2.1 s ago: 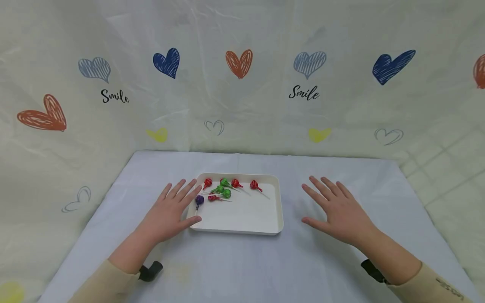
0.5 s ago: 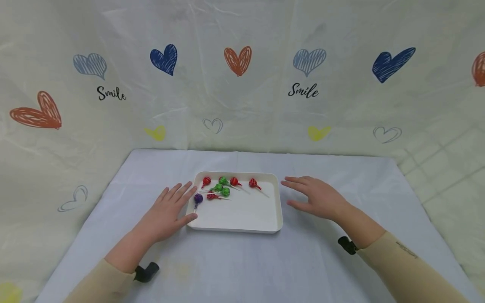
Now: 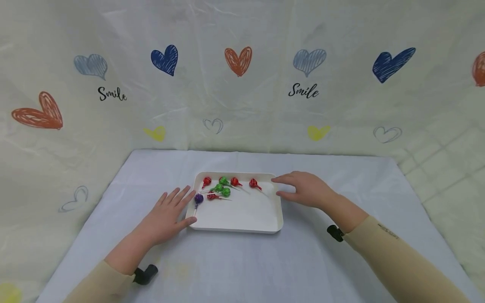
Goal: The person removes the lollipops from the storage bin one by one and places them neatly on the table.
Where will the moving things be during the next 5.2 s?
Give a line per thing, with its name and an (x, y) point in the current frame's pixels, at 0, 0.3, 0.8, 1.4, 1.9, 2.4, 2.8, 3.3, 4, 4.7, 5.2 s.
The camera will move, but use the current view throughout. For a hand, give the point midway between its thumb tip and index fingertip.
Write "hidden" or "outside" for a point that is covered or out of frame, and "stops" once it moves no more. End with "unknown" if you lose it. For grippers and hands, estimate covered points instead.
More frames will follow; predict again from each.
red lollipop: (255, 184) (255, 184) (255, 184) (255, 184) (254, 185) (257, 187) (259, 192) (259, 194) (263, 186) (293, 186) (291, 199)
right hand: (282, 190) (277, 186) (270, 185) (261, 185) (258, 185) (263, 189) (265, 193) (264, 195) (268, 185) (298, 185) (297, 198)

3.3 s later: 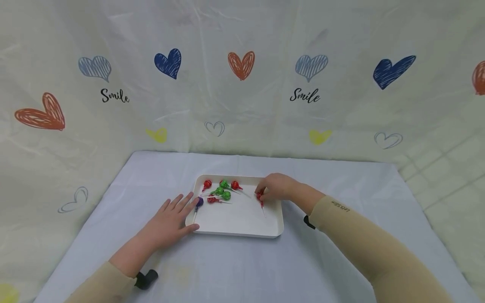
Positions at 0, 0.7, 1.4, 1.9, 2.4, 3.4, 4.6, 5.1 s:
red lollipop: (260, 198) (264, 190) (294, 190) (292, 203) (289, 206) (288, 207) (289, 212) (289, 212)
right hand: (265, 198) (269, 189) (299, 189) (298, 201) (294, 205) (293, 205) (294, 197) (277, 190)

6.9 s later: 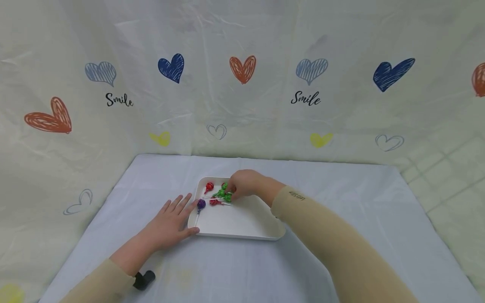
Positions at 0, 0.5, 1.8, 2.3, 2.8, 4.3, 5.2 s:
green lollipop: (227, 198) (227, 199) (255, 211) (254, 211) (253, 211) (293, 200) (301, 210)
right hand: (235, 199) (233, 201) (260, 212) (260, 209) (258, 211) (299, 200) (308, 211)

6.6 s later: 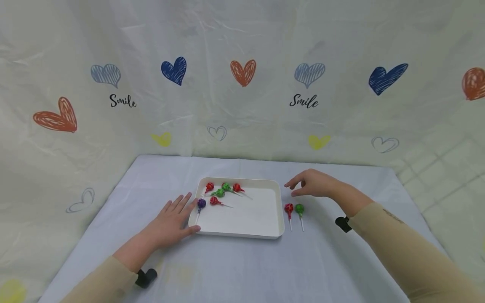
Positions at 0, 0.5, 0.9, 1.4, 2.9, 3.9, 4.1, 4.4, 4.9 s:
red lollipop: (238, 189) (238, 189) (238, 189) (237, 188) (252, 201) (251, 203) (251, 202) (250, 198) (261, 193)
right hand: (296, 193) (271, 186) (253, 185) (243, 188) (257, 197) (255, 202) (255, 202) (255, 199) (266, 193)

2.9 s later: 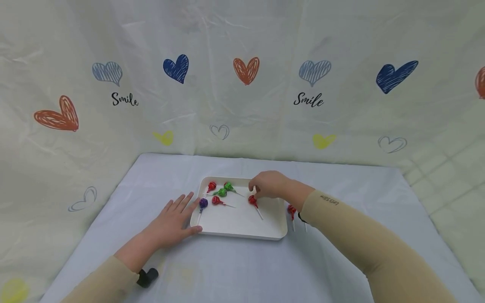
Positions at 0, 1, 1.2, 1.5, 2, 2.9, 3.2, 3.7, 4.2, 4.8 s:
red lollipop: (254, 202) (253, 203) (254, 203) (252, 199) (263, 194) (314, 200) (313, 209) stops
right hand: (259, 198) (257, 203) (258, 203) (257, 199) (269, 194) (319, 201) (319, 209) (317, 211) (316, 207) (308, 197)

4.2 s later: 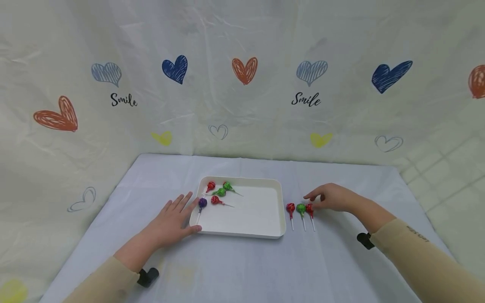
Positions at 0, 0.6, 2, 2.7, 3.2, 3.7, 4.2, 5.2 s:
red lollipop: (217, 201) (217, 201) (217, 201) (217, 201) (218, 202) (223, 206) (224, 207) (255, 191)
right hand: (315, 206) (307, 195) (239, 190) (221, 202) (221, 205) (227, 208) (228, 209) (260, 192)

